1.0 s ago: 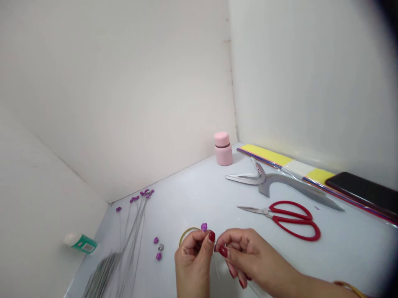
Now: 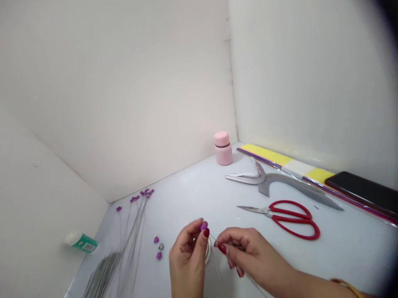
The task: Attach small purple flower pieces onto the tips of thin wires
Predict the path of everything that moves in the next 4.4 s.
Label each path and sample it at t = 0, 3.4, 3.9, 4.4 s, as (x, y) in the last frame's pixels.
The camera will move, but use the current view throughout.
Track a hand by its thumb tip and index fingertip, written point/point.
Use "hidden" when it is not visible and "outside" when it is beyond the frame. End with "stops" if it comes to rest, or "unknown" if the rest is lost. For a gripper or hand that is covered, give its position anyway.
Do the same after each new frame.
thin wire with purple flower tip: (204, 226) (116, 211) stops
left hand: (208, 230)/(202, 220) (120, 252)/(116, 247) (130, 267)/(131, 252) unknown

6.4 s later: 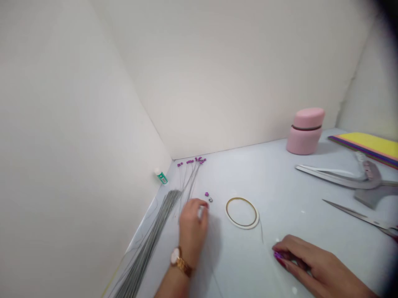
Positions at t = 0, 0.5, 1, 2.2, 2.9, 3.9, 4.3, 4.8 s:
small purple flower piece: (278, 255) (272, 250) (272, 250) hidden (275, 269) (276, 273) (276, 274) (280, 291)
left hand: (204, 211)/(207, 207) (166, 208)/(163, 206) (165, 208)/(162, 206) (277, 255)/(287, 257) (283, 262)/(276, 256) (289, 266)/(280, 261) (288, 266)/(281, 261) unknown

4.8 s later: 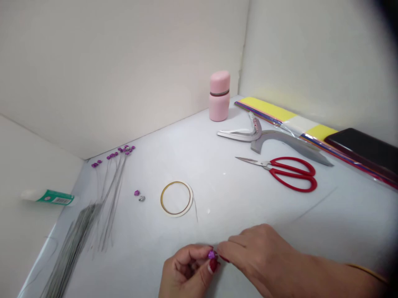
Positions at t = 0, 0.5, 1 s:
small purple flower piece: (214, 258) (219, 267) (219, 269)
thin gray wire: (285, 227) (282, 229) (271, 221)
right hand: (238, 261)/(228, 267) (243, 269)/(236, 279) (241, 270)/(234, 280)

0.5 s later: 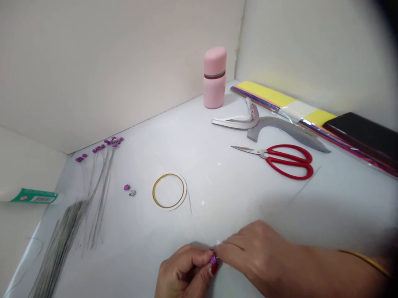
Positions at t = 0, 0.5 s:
thin gray wire: (277, 219) (266, 210)

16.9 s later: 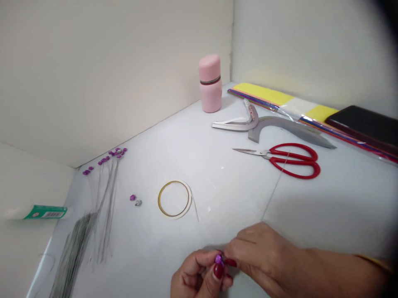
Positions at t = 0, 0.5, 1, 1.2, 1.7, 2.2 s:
small purple flower piece: hidden (217, 252) (210, 277) (206, 285) (181, 264) (180, 248)
thin gray wire: (269, 204) (272, 206) outside outside (264, 249) (248, 217)
right hand: (237, 263)/(237, 279) (225, 249)/(228, 267) (217, 283)/(224, 277) (216, 289)/(225, 287) (201, 276)/(197, 277) (209, 246)/(207, 257)

